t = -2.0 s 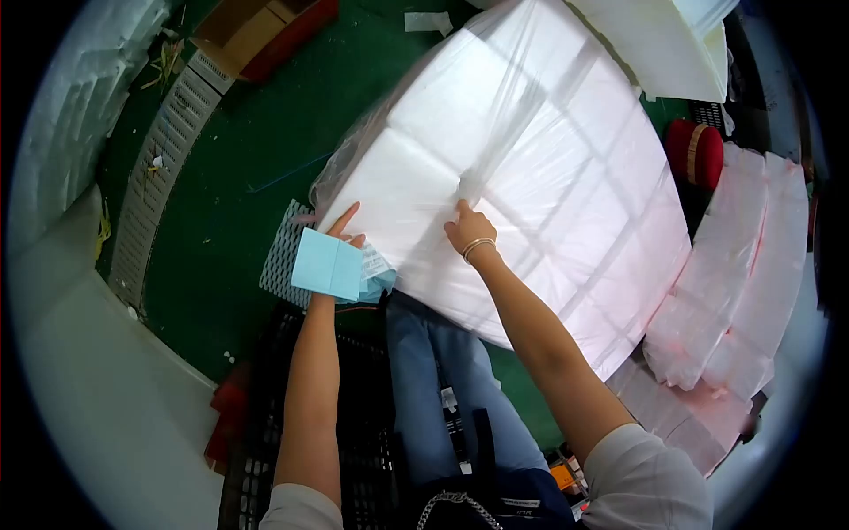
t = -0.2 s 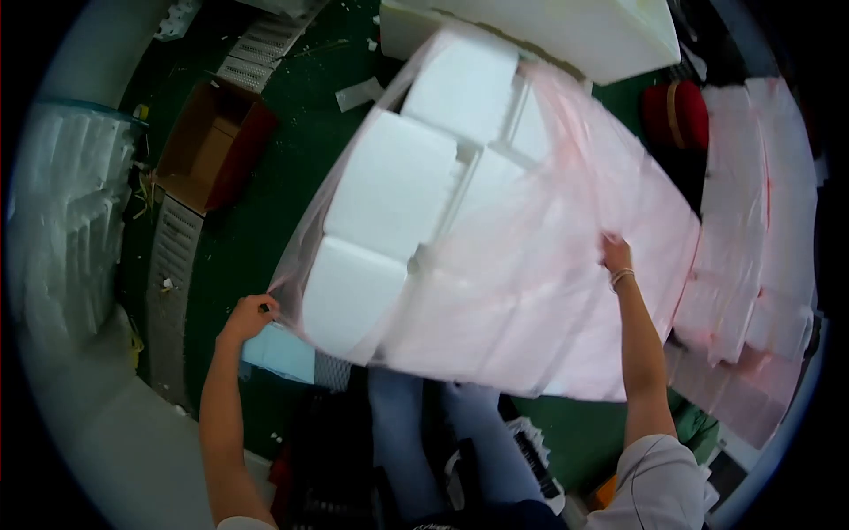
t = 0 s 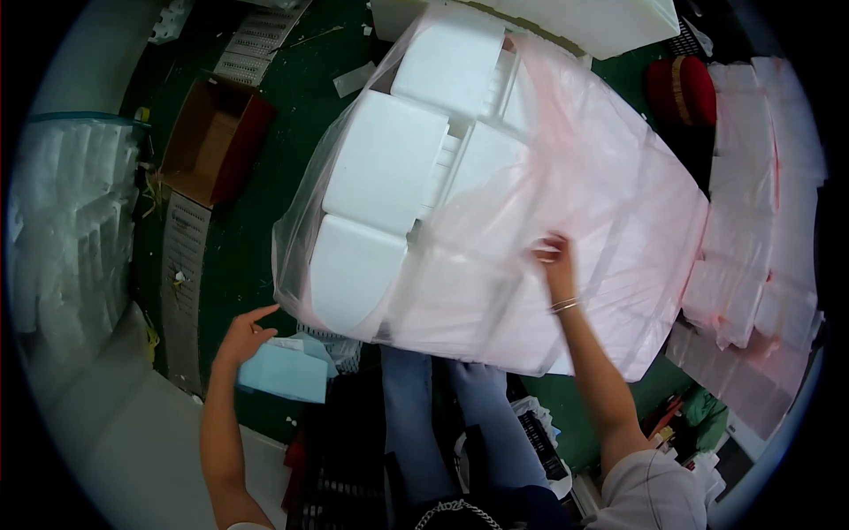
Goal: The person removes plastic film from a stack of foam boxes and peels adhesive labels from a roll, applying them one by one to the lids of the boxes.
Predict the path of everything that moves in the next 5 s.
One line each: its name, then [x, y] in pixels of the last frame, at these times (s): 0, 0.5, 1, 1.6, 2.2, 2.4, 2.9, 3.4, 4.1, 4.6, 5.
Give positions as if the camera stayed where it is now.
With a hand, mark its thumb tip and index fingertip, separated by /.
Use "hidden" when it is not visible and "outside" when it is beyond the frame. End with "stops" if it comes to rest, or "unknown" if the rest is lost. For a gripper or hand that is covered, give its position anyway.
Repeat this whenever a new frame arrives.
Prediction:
pink plastic film: [557, 219] [568, 239] [597, 255] [598, 305] [654, 289] [655, 281] [678, 293] [709, 281] [689, 281] [688, 296] [697, 301]
blue-backed label strip: [288, 368] [370, 339] [370, 322] [374, 327] [498, 472] [577, 445] [633, 408] [624, 424] [632, 414] [627, 409] [648, 409]
left hand: [276, 336]/[279, 310] [365, 303]/[364, 285] [368, 287]/[368, 284] [364, 287]/[363, 285] [518, 435]/[520, 424] [598, 413]/[596, 393] [648, 379]/[638, 389] [641, 396]/[632, 403] [644, 392]/[637, 400] [633, 389]/[627, 395] [655, 391]/[648, 398]
right hand: [530, 254]/[542, 234] [480, 305]/[471, 286] [531, 275]/[538, 272] [517, 437]/[511, 439] [608, 349]/[606, 334] [611, 351]/[607, 343] [650, 360]/[652, 358] [709, 257]/[708, 256] [683, 317]/[683, 314] [682, 342]/[683, 339] [692, 301]/[694, 300]

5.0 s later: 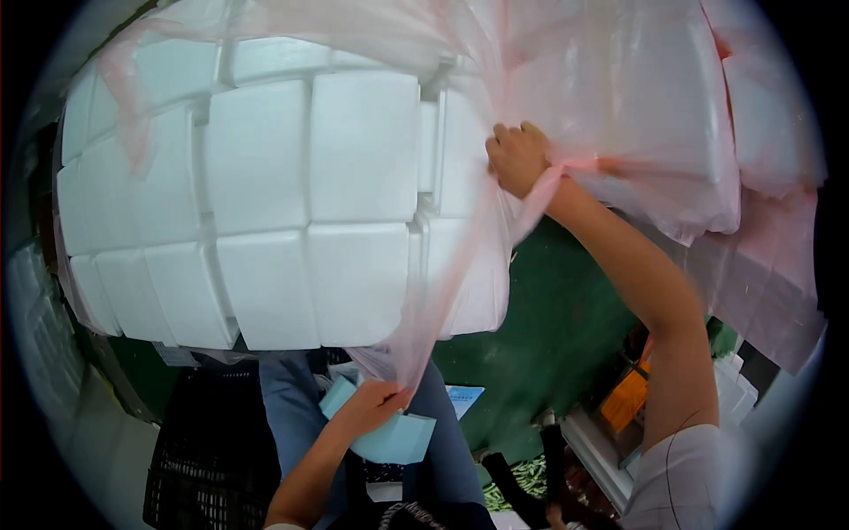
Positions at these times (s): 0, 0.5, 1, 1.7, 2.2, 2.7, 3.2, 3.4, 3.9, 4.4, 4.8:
pink plastic film: [491, 159] [486, 171] [487, 304] [455, 40] [479, 13] [471, 12] [454, 0] outside outside outside [512, 29]
blue-backed label strip: [387, 431] [344, 421] [345, 419] [315, 284] [323, 273] [327, 267] [354, 329] [507, 198] [514, 155] [502, 199] [543, 250]
left hand: [410, 392]/[401, 405] [414, 414]/[405, 421] [410, 413]/[407, 414] [307, 231]/[315, 235] [306, 233]/[310, 237] [307, 232]/[311, 235] [379, 249]/[380, 233] [517, 112]/[485, 96] [528, 86]/[525, 87] [550, 126]/[551, 127] [578, 200]/[557, 185]
right hand: [497, 164]/[501, 160] [502, 44]/[502, 11] [501, 324]/[505, 325] [452, 92]/[471, 77] outside [501, 12]/outside [528, 54]/[531, 36] [531, 50]/[529, 36] [533, 40]/[524, 36] outside [520, 15]/[496, 14]

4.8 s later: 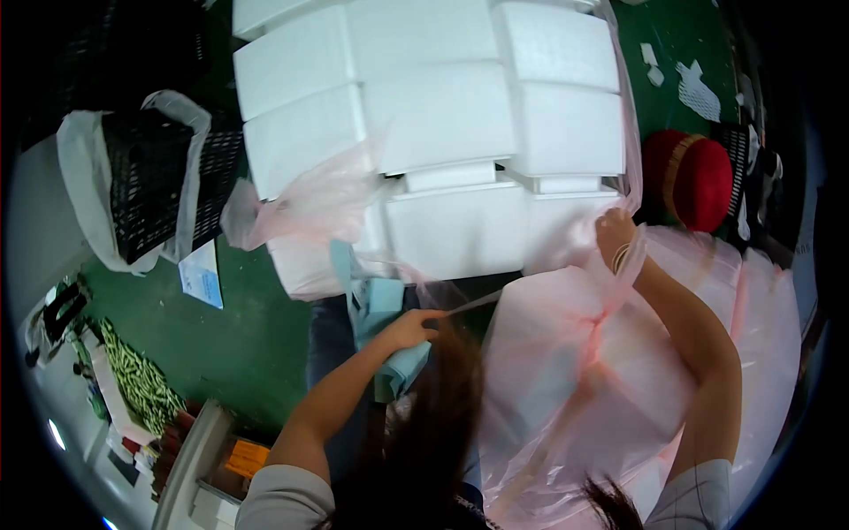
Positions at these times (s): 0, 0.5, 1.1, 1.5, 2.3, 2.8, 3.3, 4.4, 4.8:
pink plastic film: [584, 238] [308, 240] [309, 320] [368, 301] stops
blue-backed label strip: [382, 318] [271, 396] [99, 407] [113, 471] hidden hidden hidden [263, 103] [276, 90]
white printed label: hidden hidden hidden hidden hidden hidden outside [576, 238] [561, 225]
left hand: [438, 339]/[446, 316] [310, 392]/[320, 380] [71, 369]/[75, 361] unknown
right hand: [596, 249]/[591, 230] [310, 310]/[296, 285] [149, 405]/[131, 372] [85, 439]/[79, 429] unknown

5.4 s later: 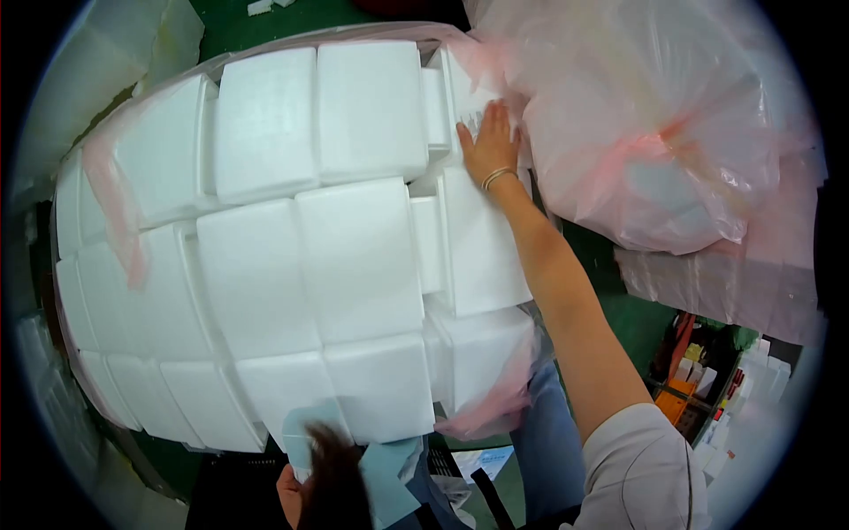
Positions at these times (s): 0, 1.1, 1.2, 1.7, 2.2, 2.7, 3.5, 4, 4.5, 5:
blue-backed label strip: [352, 457] outside [347, 528] [383, 497] [400, 472] [292, 448] [407, 492] [426, 483] [347, 481] [527, 521]
white printed label: hidden [349, 474] [348, 472] [397, 454] [432, 392] [480, 266] [502, 285] [494, 274] [487, 265] [487, 265]
left hand: [327, 475]/[317, 462] [344, 501]/[336, 478] [349, 497]/[343, 476] [394, 469]/[393, 450] [377, 463]/[369, 439] [261, 458]/[257, 443] [388, 495]/[387, 480] [406, 496]/[404, 485] [339, 445]/[335, 429] [525, 514]/[520, 506]
right hand: [467, 127]/[498, 107] [340, 503]/[339, 484] [345, 500]/[344, 480] [422, 455]/[411, 445] [481, 378]/[471, 376] [469, 307]/[479, 290] [477, 310]/[507, 269] [514, 269]/[498, 260] [446, 459]/[425, 418] [560, 509]/[558, 494]

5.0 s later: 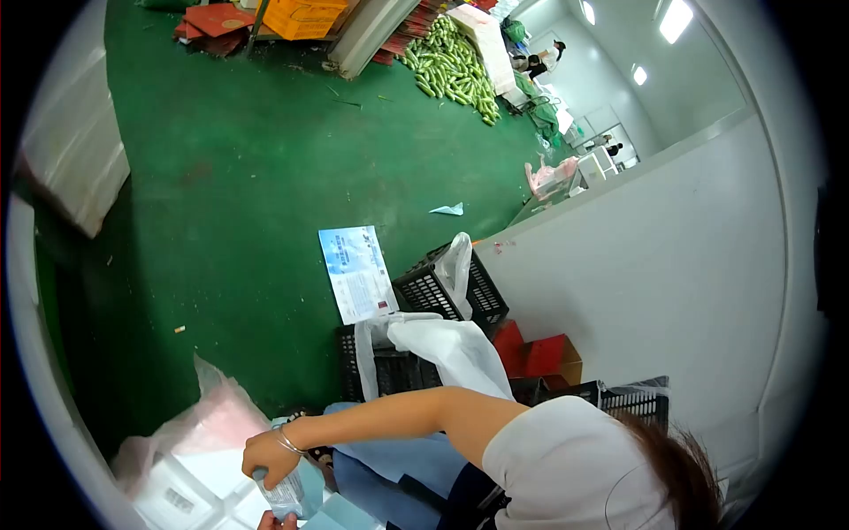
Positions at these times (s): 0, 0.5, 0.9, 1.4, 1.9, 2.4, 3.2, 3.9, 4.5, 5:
blue-backed label strip: [302, 501] [256, 464] [277, 527] outside outside outside outside outside outside outside
white printed label: hidden hidden [266, 493] outside outside [320, 529] [218, 469] stops
left hand: [293, 517]/[289, 515] [251, 465]/[245, 458] [281, 519]/[272, 508] outside outside outside outside outside outside outside
right hand: [276, 489]/[265, 479] [221, 419]/[215, 412] [249, 506]/[248, 499] outside outside outside/[307, 529] [240, 476]/[232, 480] [226, 506]/[227, 508] outside [319, 524]/[320, 521]

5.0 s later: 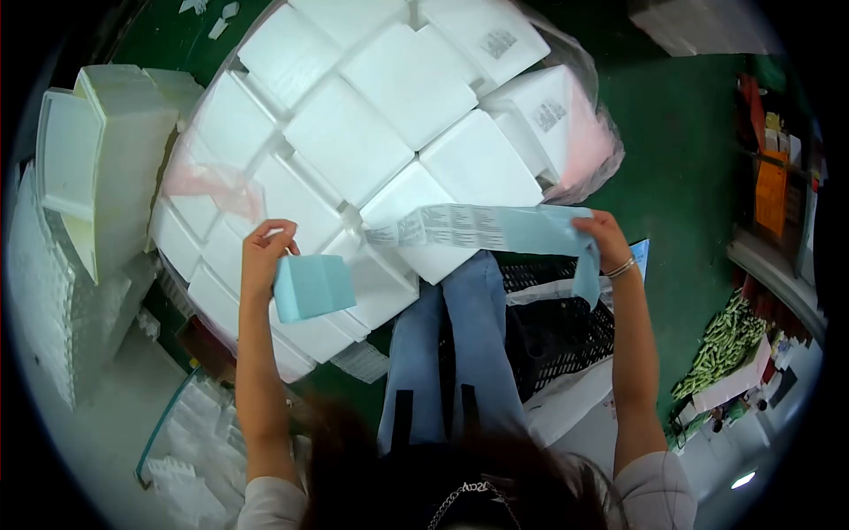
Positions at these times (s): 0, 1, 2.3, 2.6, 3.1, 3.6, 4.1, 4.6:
blue-backed label strip: [424, 228] [461, 226] [544, 233] [553, 264] [515, 296] [473, 223] [401, 254] [317, 264]
blue backing paper scrap: [577, 245] [655, 267] [644, 288] [636, 332] [647, 438] hidden hidden hidden
left hand: [292, 227]/[295, 228] [293, 235]/[306, 222] [462, 183]/[453, 187] [454, 192]/[438, 204] [492, 197]/[461, 212] [469, 221]/[428, 240] [392, 252]/[362, 264] [261, 232]/[244, 250]
right hand: [576, 222]/[570, 224] [658, 236]/[657, 243] [667, 267]/[663, 260] [650, 304]/[650, 306] [640, 433]/[650, 439] [513, 223]/[475, 214] [431, 221]/[421, 226] [393, 249]/[391, 239]

